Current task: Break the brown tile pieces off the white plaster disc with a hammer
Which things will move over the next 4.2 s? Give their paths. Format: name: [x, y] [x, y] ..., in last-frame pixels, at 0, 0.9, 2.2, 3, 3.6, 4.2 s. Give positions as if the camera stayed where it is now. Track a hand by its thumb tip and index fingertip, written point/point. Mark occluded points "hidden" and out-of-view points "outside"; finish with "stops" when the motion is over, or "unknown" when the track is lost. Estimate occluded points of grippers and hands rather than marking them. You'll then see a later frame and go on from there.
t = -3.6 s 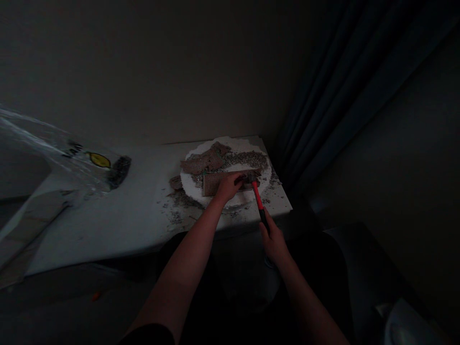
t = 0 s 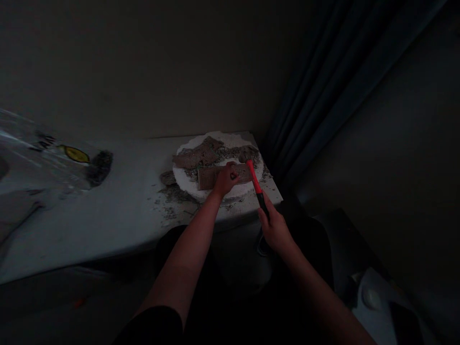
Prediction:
claw hammer with red and black handle: [258, 189] [256, 189] [257, 186] [250, 189] [251, 198] [258, 194]
left hand: [239, 179]/[237, 166] [239, 179]/[237, 166] [237, 186]/[231, 164] [237, 185]/[232, 165] [236, 186]/[231, 165] [205, 178]/[203, 166]

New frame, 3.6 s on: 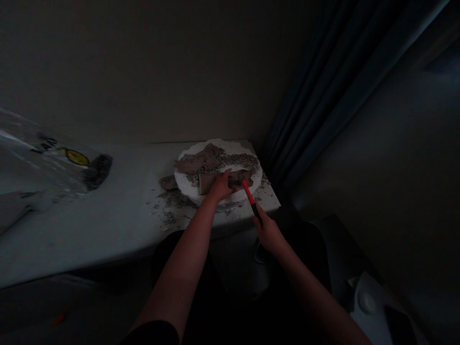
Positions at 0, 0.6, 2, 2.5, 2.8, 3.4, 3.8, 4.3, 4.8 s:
claw hammer with red and black handle: [252, 201] [259, 198] [259, 200] [260, 200] [260, 200] [260, 200] [260, 200] [262, 199] [261, 191]
left hand: [236, 190]/[231, 169] [208, 182]/[205, 170] [237, 190]/[239, 189] [238, 178]/[239, 180] [239, 181]/[240, 179] [240, 180]/[240, 178] [240, 180]/[241, 179] [239, 181]/[239, 175] [240, 182]/[238, 171]
right hand: [254, 218]/[255, 201] [260, 216]/[260, 200] [262, 218]/[262, 202] [264, 217]/[262, 202] [264, 217]/[262, 202] [264, 217]/[263, 202] [264, 217]/[263, 202] [265, 216]/[264, 201] [263, 212]/[263, 194]

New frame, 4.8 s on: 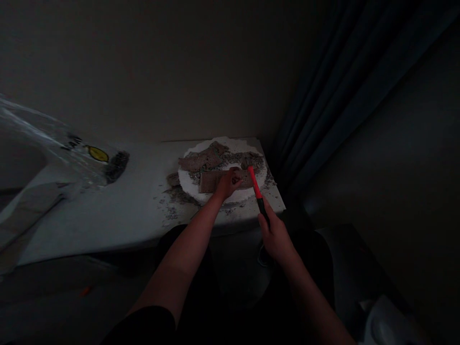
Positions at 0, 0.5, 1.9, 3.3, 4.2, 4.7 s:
claw hammer with red and black handle: [258, 194] [258, 194] [259, 193] [258, 196] [256, 196] [255, 203]
left hand: [242, 182]/[239, 171] [242, 183]/[240, 171] [244, 182]/[241, 171] [242, 182]/[240, 182] [241, 182]/[241, 182] [237, 184]/[236, 176]

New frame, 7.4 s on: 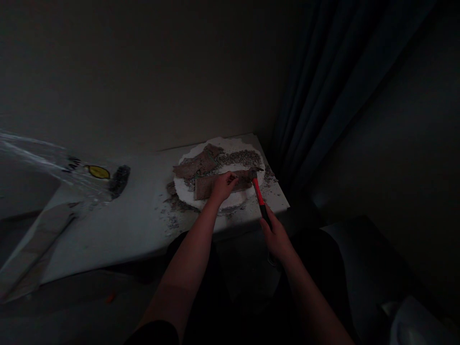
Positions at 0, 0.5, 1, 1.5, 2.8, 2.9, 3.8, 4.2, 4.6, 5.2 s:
claw hammer with red and black handle: [261, 201] [261, 201] [262, 195] [259, 198] [257, 195] [255, 197] [256, 200] [254, 206] [251, 206] [255, 209]
left hand: [238, 180]/[237, 180] [239, 180]/[238, 180] [239, 182]/[240, 183] [241, 182]/[242, 182] [241, 184]/[241, 185] [241, 184]/[241, 185] [242, 188]/[237, 180] stops
right hand: [262, 220]/[263, 203] [261, 220]/[263, 203] [265, 217]/[266, 197] [262, 222]/[263, 200] [257, 220]/[260, 198] [258, 220]/[260, 198] [257, 223]/[260, 201] [257, 226]/[259, 204] [254, 225]/[256, 205] [256, 233]/[259, 212]

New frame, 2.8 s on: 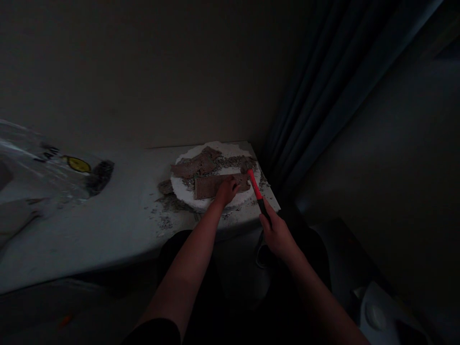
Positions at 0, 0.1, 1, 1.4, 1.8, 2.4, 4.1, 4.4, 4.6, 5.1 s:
claw hammer with red and black handle: [259, 196] [257, 197] [257, 200] [255, 206] [252, 206] [254, 209] hidden [258, 207] stops
left hand: [239, 187]/[238, 188] [239, 186]/[238, 188] [240, 191]/[235, 182] [238, 192]/[234, 182] [237, 193]/[235, 183] [238, 192]/[235, 182] [182, 200]/[180, 197] [222, 181]/[222, 183] [237, 181]/[235, 183] [239, 183]/[238, 184]
right hand: [259, 217]/[261, 199] [260, 218]/[260, 199] [258, 221]/[260, 201] [257, 223]/[259, 204] [254, 223]/[255, 206] [255, 230]/[258, 212] unknown

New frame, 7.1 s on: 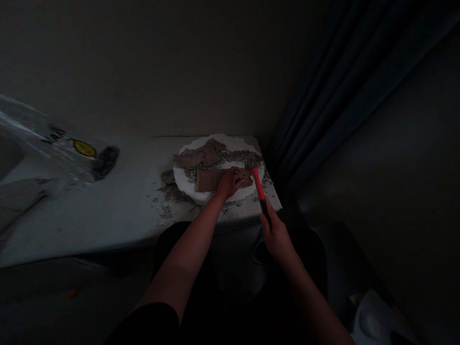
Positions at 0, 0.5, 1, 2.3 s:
left hand: [243, 181]/[242, 181] [243, 182]/[242, 182] [242, 184]/[240, 179] [183, 206]/[180, 203]

